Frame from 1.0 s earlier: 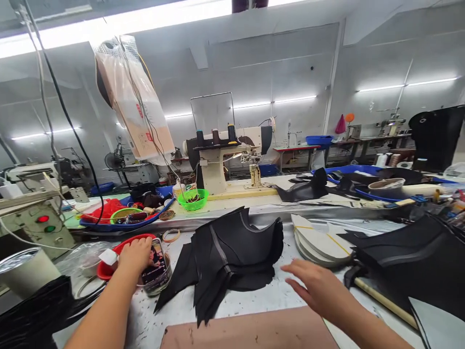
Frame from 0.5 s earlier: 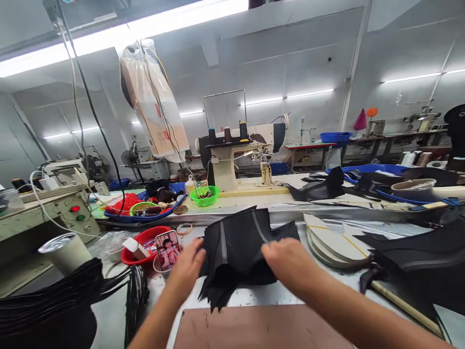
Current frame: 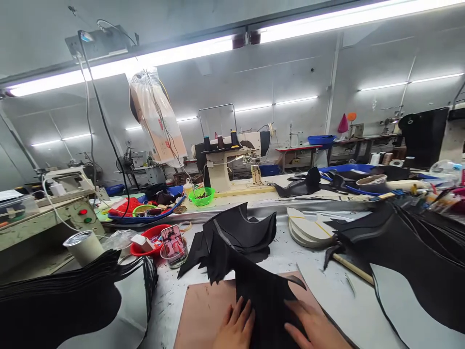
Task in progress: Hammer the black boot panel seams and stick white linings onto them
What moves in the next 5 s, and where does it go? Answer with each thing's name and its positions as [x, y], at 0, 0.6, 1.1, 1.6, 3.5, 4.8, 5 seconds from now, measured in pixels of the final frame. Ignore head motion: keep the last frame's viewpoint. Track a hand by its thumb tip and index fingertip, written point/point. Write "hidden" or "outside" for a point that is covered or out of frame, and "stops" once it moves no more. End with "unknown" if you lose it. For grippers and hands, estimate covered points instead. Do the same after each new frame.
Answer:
black boot panel: [258, 289] [251, 294] [256, 302] [260, 301] [257, 281] stops
white U-shaped lining: [334, 302] [334, 302] [334, 302] [371, 312] [366, 294] [392, 285] [391, 285]
left hand: [252, 338]/[257, 313] [258, 330]/[243, 280] outside outside [347, 321]/[345, 321] [352, 316]/[342, 308] [352, 314]/[342, 307]

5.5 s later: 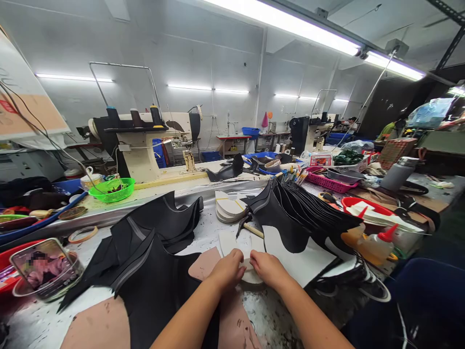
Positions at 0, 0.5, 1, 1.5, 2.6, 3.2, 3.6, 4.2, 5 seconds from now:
white U-shaped lining: [247, 262] [245, 250] [204, 269] outside outside outside [185, 348] [169, 348] outside
left hand: [245, 270]/[244, 264] [254, 306]/[248, 273] [194, 278]/[191, 245] outside/[153, 340] [140, 333]/outside outside outside outside/[206, 318] [177, 344]/[163, 306]
right hand: [253, 261]/[251, 265] [249, 213]/[250, 214] outside/[223, 313] outside outside [204, 328]/[199, 312] [211, 303]/[208, 290] [201, 312]/[188, 304] outside

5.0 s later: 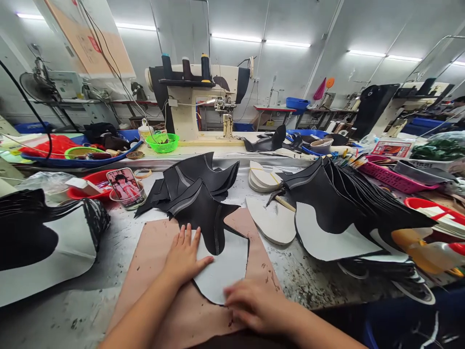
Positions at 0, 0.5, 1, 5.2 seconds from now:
white U-shaped lining: [220, 269] [213, 271] [213, 270] [47, 272]
black boot panel: hidden [206, 176] [206, 176] [196, 237]
left hand: [210, 258]/[200, 232] [205, 323]/[221, 311] [213, 326]/[219, 318] [196, 281]/[192, 236]
right hand: [235, 319]/[222, 316] [230, 294]/[228, 297] [228, 307]/[226, 313] [206, 285]/[208, 248]

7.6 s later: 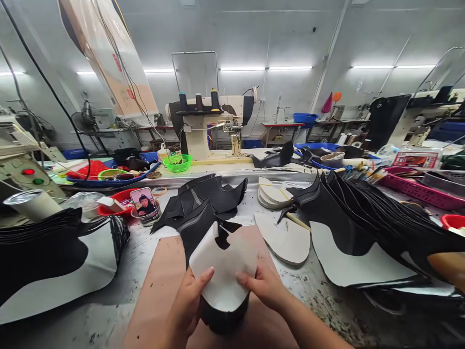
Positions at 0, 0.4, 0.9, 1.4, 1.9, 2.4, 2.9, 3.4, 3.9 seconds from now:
white U-shaped lining: [224, 271] [218, 293] [217, 295] [220, 293] [220, 281] [210, 281] [216, 287] stops
left hand: [213, 264]/[213, 251] [194, 260]/[190, 264] [191, 259]/[185, 267] [214, 295]/[211, 268] [236, 327]/[235, 297] [228, 309]/[231, 286] [208, 299]/[210, 271] [203, 277]/[206, 256] [215, 341]/[227, 315]
right hand: [237, 274]/[231, 268] [238, 302]/[236, 288] [237, 302]/[234, 288] [235, 296]/[230, 280] [244, 261]/[240, 251] [226, 274]/[223, 254] [219, 315]/[212, 291] [218, 348]/[205, 316] [234, 322]/[232, 329]

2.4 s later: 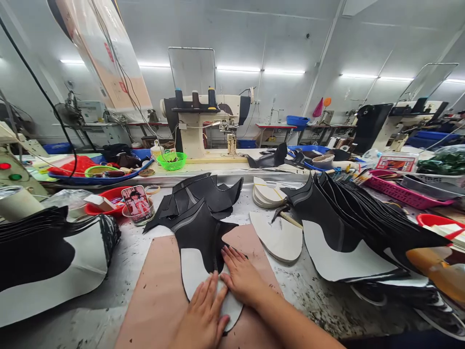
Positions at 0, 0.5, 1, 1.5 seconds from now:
white U-shaped lining: [207, 281] [213, 288] stops
left hand: [226, 309]/[229, 286] [206, 300]/[207, 272] [199, 278]/[203, 256] [212, 342]/[224, 315]
right hand: [223, 273]/[220, 254] [217, 316]/[209, 291] outside/[203, 317] [232, 321]/[231, 329]

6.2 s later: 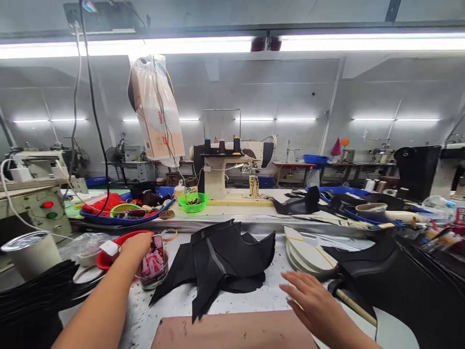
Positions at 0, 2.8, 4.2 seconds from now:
black boot panel: [229, 254] outside [230, 348]
white U-shaped lining: [352, 320] [349, 346] outside
left hand: [156, 239]/[155, 232] outside outside
right hand: [292, 295]/[278, 287] outside [359, 330]/[354, 336]

